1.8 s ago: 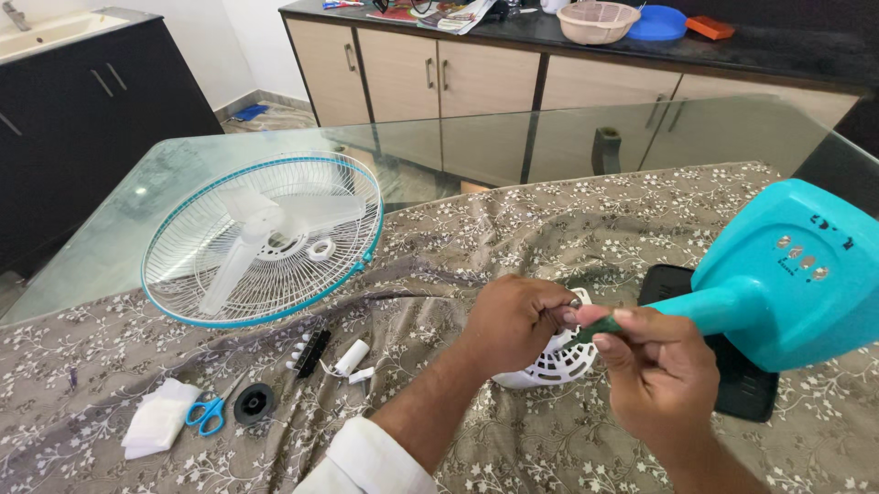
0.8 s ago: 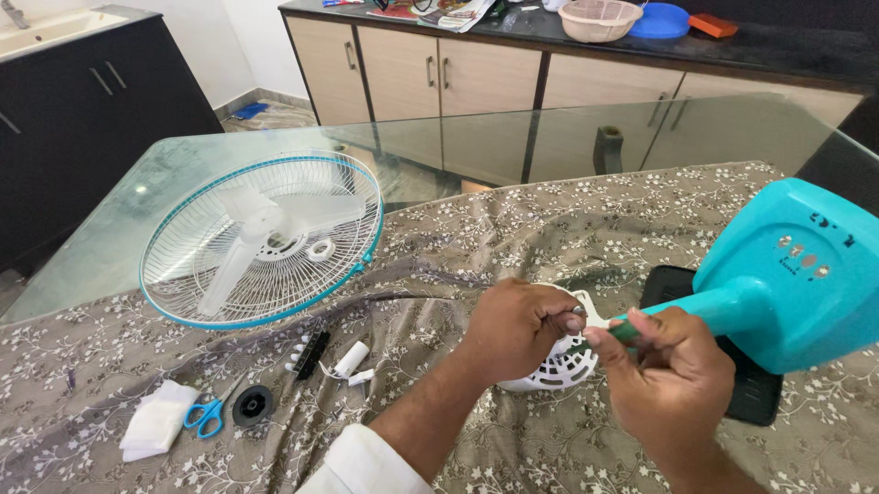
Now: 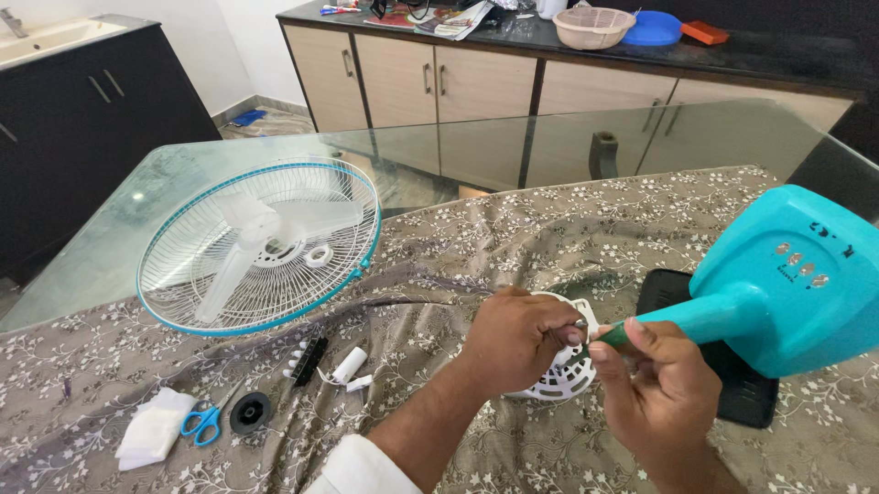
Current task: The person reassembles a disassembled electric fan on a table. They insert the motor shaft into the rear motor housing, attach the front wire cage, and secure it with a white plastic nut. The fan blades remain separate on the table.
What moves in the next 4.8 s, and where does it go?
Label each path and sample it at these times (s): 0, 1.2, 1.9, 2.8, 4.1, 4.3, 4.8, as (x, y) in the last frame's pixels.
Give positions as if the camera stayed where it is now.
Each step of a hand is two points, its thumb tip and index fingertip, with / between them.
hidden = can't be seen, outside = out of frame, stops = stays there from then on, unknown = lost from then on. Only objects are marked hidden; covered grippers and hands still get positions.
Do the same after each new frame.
teal fan body with white motor housing: (711, 317) (709, 322) (705, 309) (693, 305) stops
green screwdriver: (606, 339) (574, 434) (546, 433) (618, 425) (547, 428) (451, 372) (406, 371)
left hand: (575, 335)/(573, 331) (578, 339)/(576, 336) (558, 404)/(572, 367) (542, 412)/(558, 396) (520, 436)/(520, 430) (435, 399)/(433, 393) (386, 397)/(380, 379)
right hand: (602, 351)/(629, 327) (605, 373)/(542, 383) (554, 371)/(538, 369) (615, 372)/(591, 367) (612, 392)/(579, 406) (592, 427)/(600, 414) (587, 428)/(597, 422)

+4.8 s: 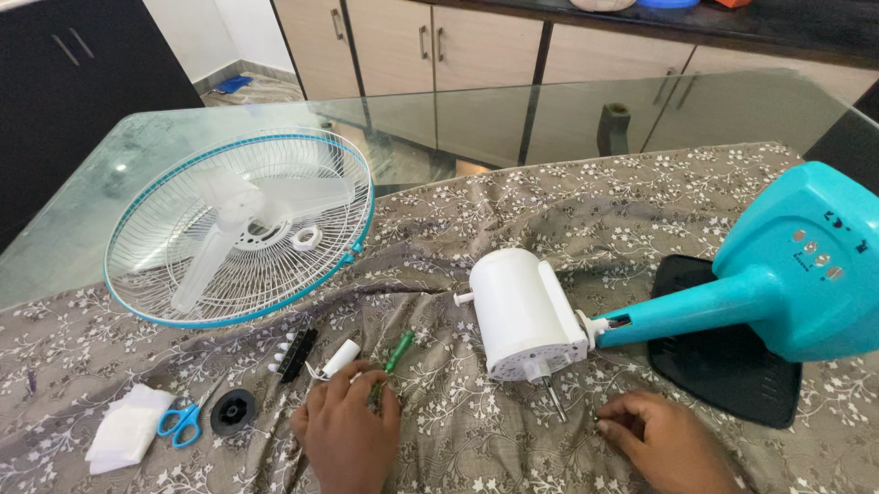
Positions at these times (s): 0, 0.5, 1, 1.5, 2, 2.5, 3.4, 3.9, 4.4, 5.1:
teal fan body with white motor housing: (717, 303) (717, 303) (722, 302) (726, 302) (725, 294) (707, 299) stops
left hand: (383, 392)/(378, 373) (545, 396)/(561, 405) (547, 371)/(567, 384) (537, 330)/(554, 346) (540, 333)/(553, 349) (527, 334)/(539, 348) (522, 330)/(533, 346) stops
right hand: (598, 427)/(608, 421) (595, 413)/(608, 414) (598, 419)/(604, 401) (598, 403)/(606, 405) (608, 391)/(612, 404) (595, 337)/(598, 333) (523, 295)/(544, 281) (558, 327)/(554, 316) (546, 311)/(545, 311) (523, 316)/(523, 308)

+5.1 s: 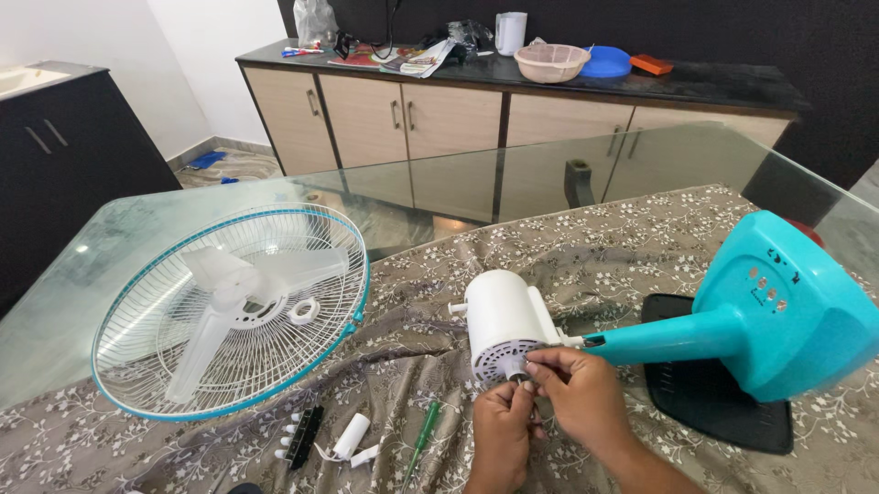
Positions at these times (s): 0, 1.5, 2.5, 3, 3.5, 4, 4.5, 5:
right hand: (530, 368)/(529, 360) (520, 358)/(531, 354) (517, 362)/(529, 362) (515, 359)/(528, 360) (514, 361)/(527, 360) (519, 358)/(547, 344) (519, 362)/(545, 337) (520, 358)/(549, 343)

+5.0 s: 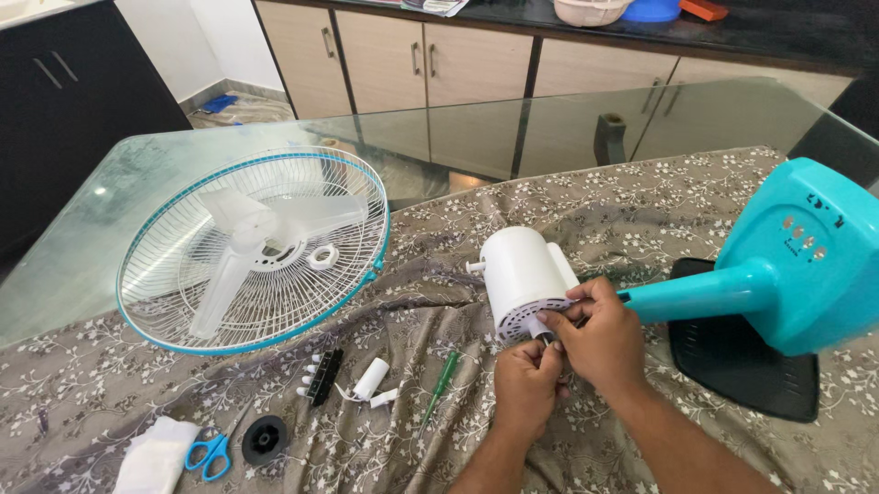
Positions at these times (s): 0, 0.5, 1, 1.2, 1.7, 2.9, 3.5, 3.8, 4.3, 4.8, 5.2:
green screwdriver: (441, 384) (441, 384) (442, 418) (432, 399) (560, 343) (565, 346) (562, 349) (561, 340) (569, 352) (570, 346) (584, 346)
left hand: (558, 342)/(565, 367) (540, 357)/(555, 372) (563, 342)/(571, 361) (562, 342)/(564, 366) (555, 343)/(566, 352) (556, 343)/(566, 359) (557, 342)/(568, 358) (559, 343)/(567, 366) (562, 345)/(566, 368) (566, 348)/(571, 369) (577, 355)/(586, 377)
right hand: (541, 312)/(571, 299) (470, 399)/(466, 390) (461, 399)/(455, 393) (459, 393)/(450, 382) (561, 361)/(565, 330) (569, 355)/(569, 339) (577, 348)/(566, 350) (568, 341)/(573, 356) (578, 338)/(575, 354) (572, 354)/(575, 354) (584, 356)/(597, 359)

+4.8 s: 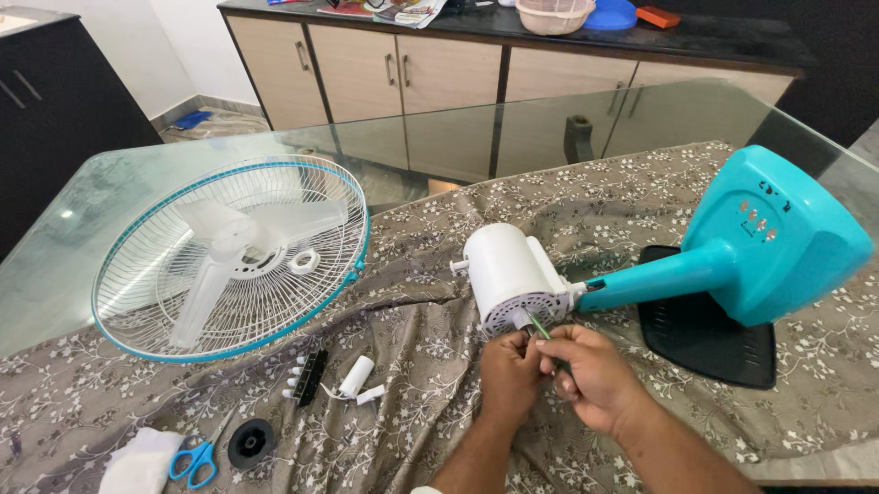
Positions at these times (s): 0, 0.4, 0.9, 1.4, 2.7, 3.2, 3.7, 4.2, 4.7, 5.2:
green screwdriver: (544, 333) (558, 332) (556, 337) (561, 330) (558, 333) (558, 335) (552, 326) (576, 341) (584, 354) (641, 355)
left hand: (540, 335)/(546, 355) (551, 341)/(560, 362) (557, 346)/(563, 364) (558, 344)/(564, 362) (551, 342)/(556, 358) (552, 342)/(558, 360) (552, 341)/(554, 362) (551, 339)/(558, 355) (550, 339)/(554, 357) (568, 384)/(562, 399)
right hand: (547, 340)/(549, 341) (557, 341)/(570, 344) (569, 336)/(574, 339) (566, 340)/(577, 333) (558, 340)/(567, 333) (562, 326)/(560, 334) (560, 336)/(568, 334) (580, 324)/(574, 338) (579, 365)/(577, 356) (641, 346)/(628, 345)

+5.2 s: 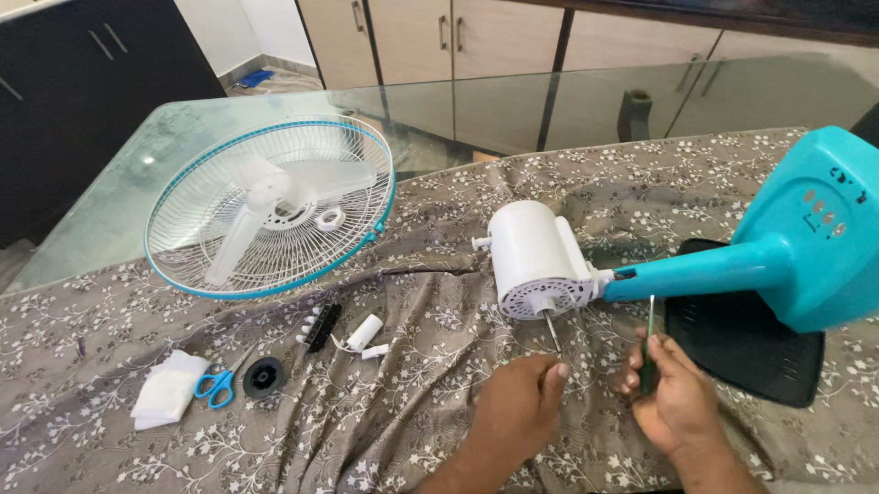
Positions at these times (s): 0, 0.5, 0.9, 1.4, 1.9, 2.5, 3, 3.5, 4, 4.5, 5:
teal fan body with white motor housing: (725, 268) (725, 268) (725, 268) (725, 268) (725, 268) (725, 268) (717, 270) (737, 262) (762, 312) (748, 310) (749, 312)
green screwdriver: (648, 350) (674, 344) (641, 351) (545, 408) (476, 454) (454, 398) (434, 348) stops
left hand: (563, 368)/(556, 382) (611, 427)/(613, 421) (607, 418)/(610, 410) (548, 403)/(553, 401) (528, 412)/(523, 426) (431, 367)/(423, 331) (534, 326)/(555, 317) (549, 283)/(570, 273) (589, 273)/(586, 261) (560, 305)/(573, 291) (566, 311)/(579, 299)
right hand: (654, 342)/(640, 339) (664, 349)/(653, 337) (638, 365)/(636, 347) (553, 415)/(551, 387) (539, 417)/(531, 405) (616, 362)/(620, 355) (613, 362)/(614, 360) (618, 361)/(613, 355) (634, 361)/(626, 354) (621, 349)/(620, 337) (585, 316)/(593, 304)

